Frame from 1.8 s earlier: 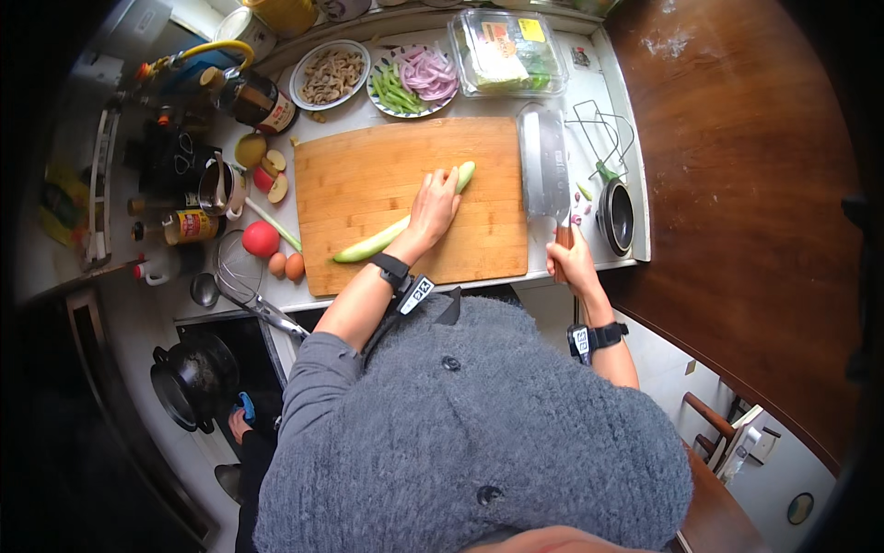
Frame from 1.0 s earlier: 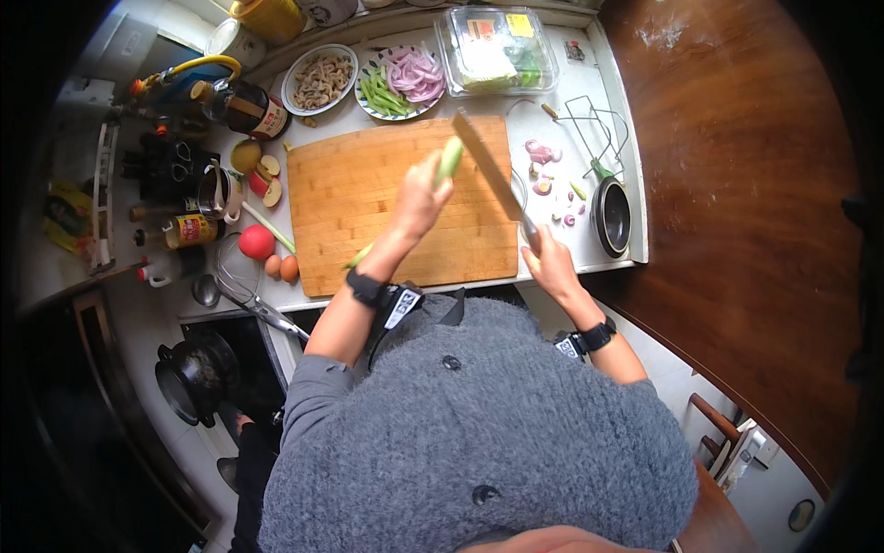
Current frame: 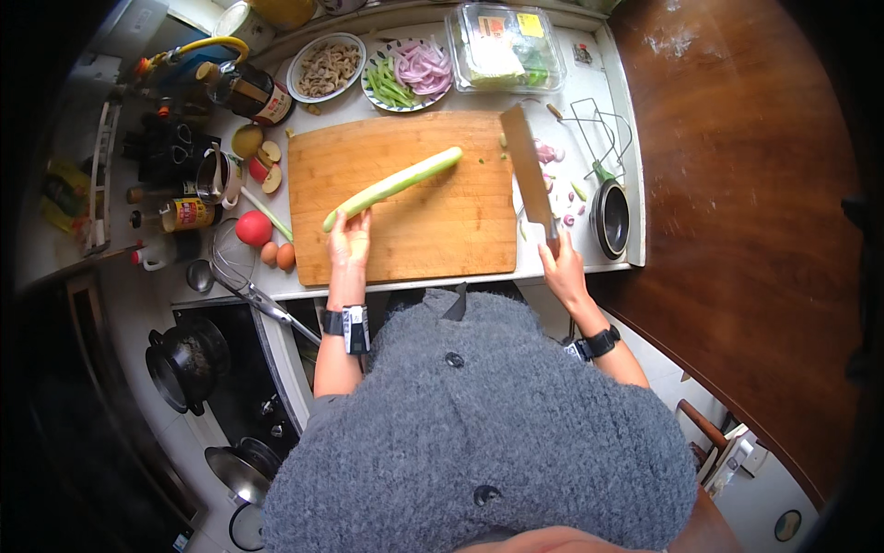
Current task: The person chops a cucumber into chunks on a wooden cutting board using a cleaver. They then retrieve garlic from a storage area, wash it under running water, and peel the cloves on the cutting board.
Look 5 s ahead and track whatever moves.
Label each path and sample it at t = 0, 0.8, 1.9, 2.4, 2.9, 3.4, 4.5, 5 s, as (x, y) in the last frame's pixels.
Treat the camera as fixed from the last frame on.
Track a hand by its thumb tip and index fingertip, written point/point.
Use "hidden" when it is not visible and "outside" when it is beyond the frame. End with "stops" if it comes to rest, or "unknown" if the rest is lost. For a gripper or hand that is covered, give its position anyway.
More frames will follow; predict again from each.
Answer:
peeled cucumber: (394, 184) (409, 201) (399, 206) (399, 205) (398, 210) (395, 218) (400, 224) (387, 206)
cleaver with wooden handle: (528, 169) (525, 188) (501, 199) (491, 197) (499, 167) (546, 185) (469, 173) (487, 196)
green cucumber stem end: (504, 142) (519, 121) stops
left hand: (337, 210)/(340, 205) (465, 199)/(473, 172) (459, 214)/(466, 199) (457, 217)/(466, 200) (448, 212)/(462, 196) (443, 195)/(442, 174) (422, 214)/(419, 187) (403, 214)/(420, 195)
right hand: (541, 244)/(551, 233) (552, 270)/(559, 260) (574, 238)/(579, 226) (556, 230)/(562, 220) (547, 228)/(554, 219) (555, 252)/(564, 250) (500, 236)/(508, 232) (535, 255)/(544, 249)

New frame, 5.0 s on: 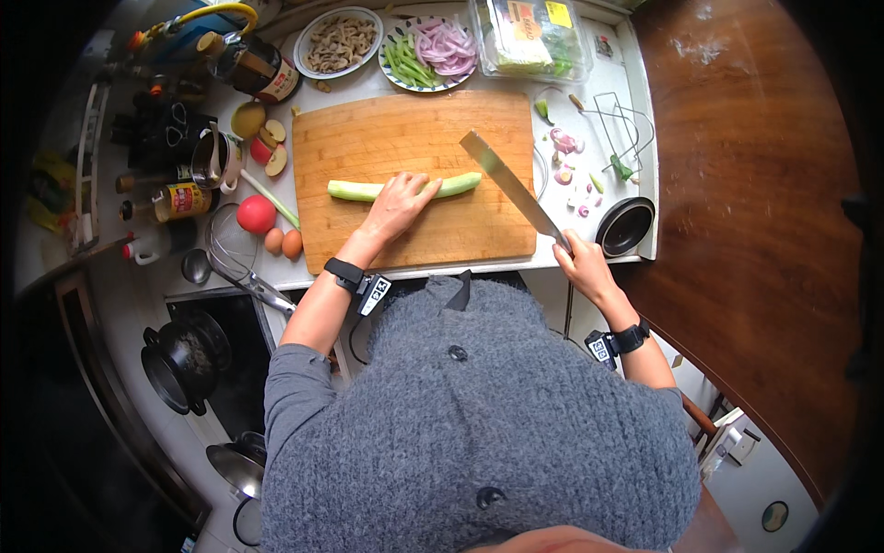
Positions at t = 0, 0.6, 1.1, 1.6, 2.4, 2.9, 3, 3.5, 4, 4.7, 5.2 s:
peeled cucumber: (402, 191) (408, 198) (411, 185) (410, 183) (415, 196) (408, 197) (407, 196) (405, 198) (412, 207) (407, 204) (402, 201)
cleaver with wooden handle: (508, 184) (498, 180) (503, 204) (495, 203) (547, 197) (520, 201) (520, 199) (508, 184) (510, 174) (475, 182) (464, 190)
left hand: (418, 199)/(438, 180) (426, 205)/(431, 185) (416, 197)/(420, 180) (416, 196)/(419, 179) (423, 206)/(424, 190) (452, 209)/(463, 191) (451, 209)/(462, 191) (452, 209)/(460, 194) (445, 198)/(434, 179) (416, 215)/(425, 189) (414, 213)/(416, 191)
right hand: (555, 246)/(563, 241) (548, 242)/(553, 235) (576, 248)/(580, 238) (573, 239)/(578, 227) (611, 258)/(620, 252) (592, 239)/(597, 229) (595, 236)/(599, 224) (582, 215)/(584, 205) (552, 237)/(559, 233) (539, 231)/(546, 222) (529, 226)/(535, 217)

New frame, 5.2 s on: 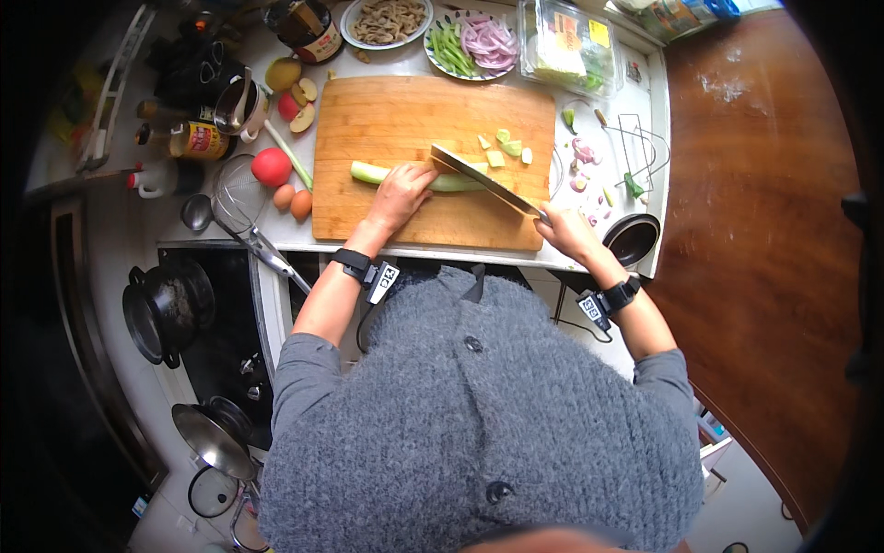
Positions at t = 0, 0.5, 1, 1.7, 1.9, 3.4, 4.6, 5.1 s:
peeled cucumber: (420, 180) (419, 201) (419, 180) (431, 191) stops
cleaver with wooden handle: (482, 180) (473, 169) (487, 179) (504, 204) (496, 202) (501, 200) (525, 196) (479, 191)
left hand: (429, 194)/(435, 173) (442, 201)/(436, 182) (418, 197)/(438, 180) (430, 205)/(450, 191) (430, 206)/(449, 191) (406, 191)/(409, 174) (411, 198)/(413, 181) (411, 201)/(413, 183)
right hand: (540, 224)/(546, 217) (495, 233)/(506, 224) (531, 234)/(538, 229) (564, 260)/(575, 257) (554, 249)/(561, 243) (555, 227)/(560, 218) (589, 252)/(595, 243) (539, 237)/(548, 229)

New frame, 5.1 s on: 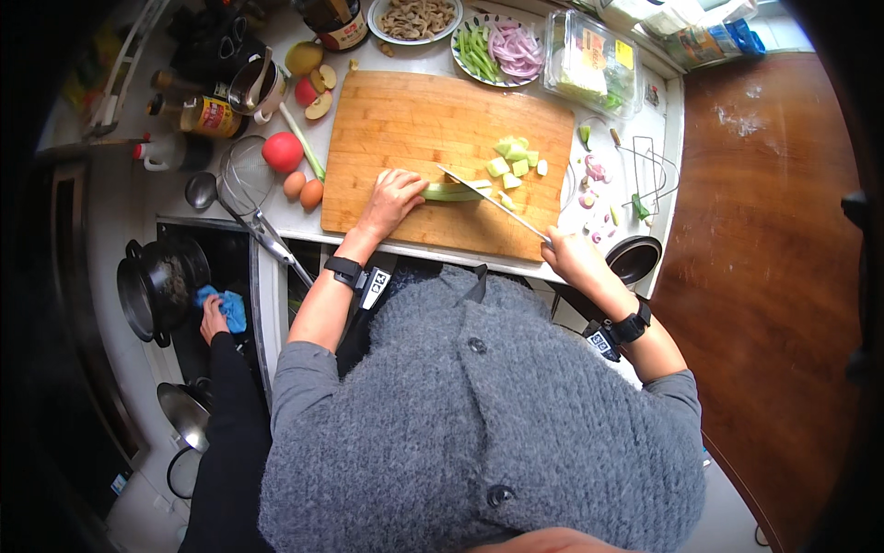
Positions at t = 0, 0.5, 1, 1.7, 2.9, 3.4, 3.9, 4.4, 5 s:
cleaver with wooden handle: (489, 198) (499, 178) (473, 156) (483, 168) (488, 178) (502, 192) (475, 199) (497, 213) (489, 207)
left hand: (421, 200)/(425, 183) (432, 209)/(423, 192) (448, 214)/(434, 195) (433, 209)/(432, 193) (368, 197)/(351, 186) (414, 190)/(419, 173) (414, 186)/(412, 165) (418, 185)/(419, 166) (428, 202)/(419, 184)
right hand: (545, 249)/(553, 242) (533, 243)/(540, 240) (500, 221)/(508, 218) (518, 233)/(527, 229) (529, 242)/(534, 238) (566, 243)/(573, 236) (541, 243)/(549, 234) (565, 256)/(577, 249) (544, 263)/(554, 257)

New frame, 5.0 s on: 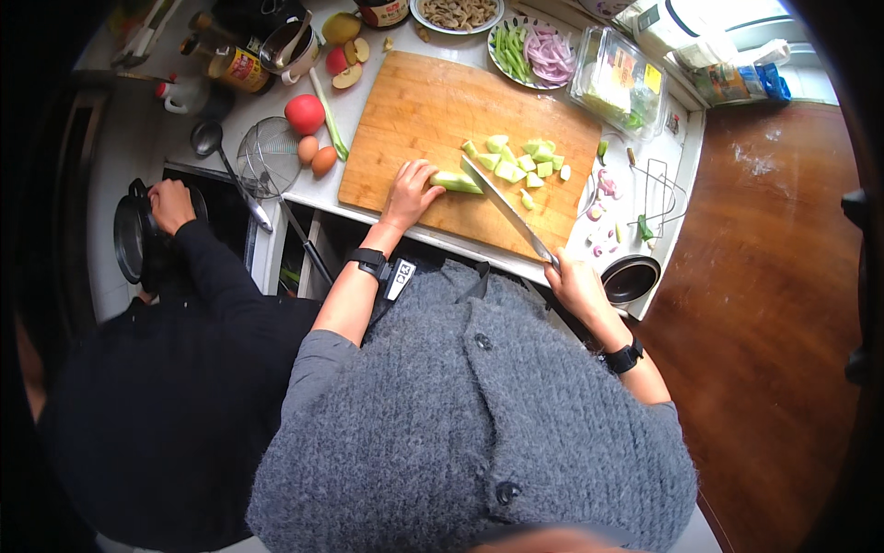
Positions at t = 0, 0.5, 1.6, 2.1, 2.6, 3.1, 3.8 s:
cleaver with wooden handle: (501, 203) (491, 174) (471, 166) (467, 191) (443, 173) (489, 166) (472, 188)
left hand: (440, 189)/(435, 170) (448, 202)/(430, 192) (439, 196)/(431, 184) (438, 191)/(436, 183) (434, 191)/(439, 185) (442, 186)/(443, 158) (448, 189)/(444, 181)
right hand: (547, 266)/(557, 262) (523, 239)/(530, 234) (502, 226)/(510, 223) (521, 245)/(531, 237) (496, 222)/(504, 218) (525, 233)/(532, 232) (511, 246)/(519, 240)

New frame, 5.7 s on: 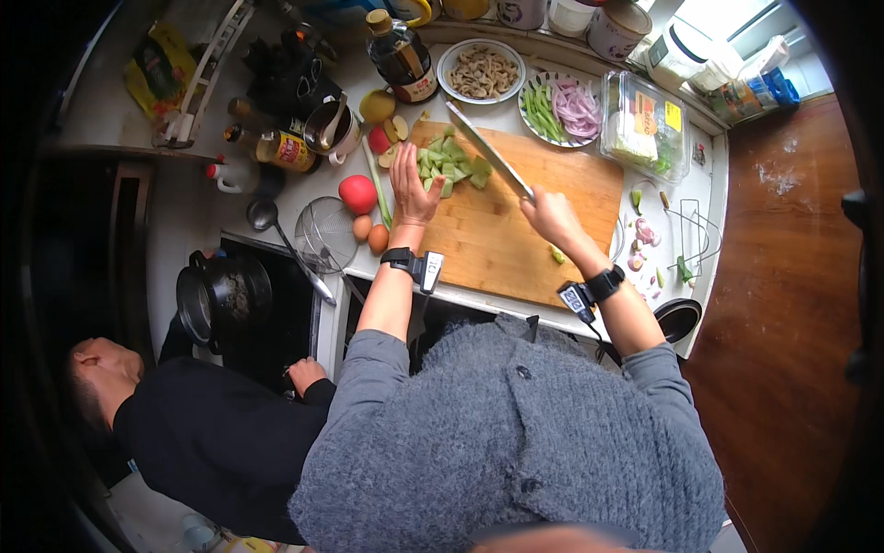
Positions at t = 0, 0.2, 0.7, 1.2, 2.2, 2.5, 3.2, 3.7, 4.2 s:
cleaver with wooden handle: (488, 149) (566, 167) (632, 230) (594, 247) (582, 192) (588, 195) (588, 195) (588, 195) hidden
pile of cucumber chunks: (450, 162) (447, 166) (447, 166) (448, 163) (430, 166) (432, 167) (459, 180) (459, 180) hidden
left hand: (448, 172)/(422, 148) (553, 246)/(557, 239) (530, 252)/(528, 245) (440, 139)/(438, 133) (495, 168)/(493, 148) (494, 167)/(495, 161) (586, 325)/(598, 307) (622, 433)/(619, 417) (685, 418)/(681, 406)
right hand: (523, 203)/(530, 198) (592, 231)/(597, 229) (629, 291)/(628, 292) (611, 309)/(619, 306) (614, 244)/(625, 231) (633, 290)/(637, 282) (652, 544)/(656, 543) unknown

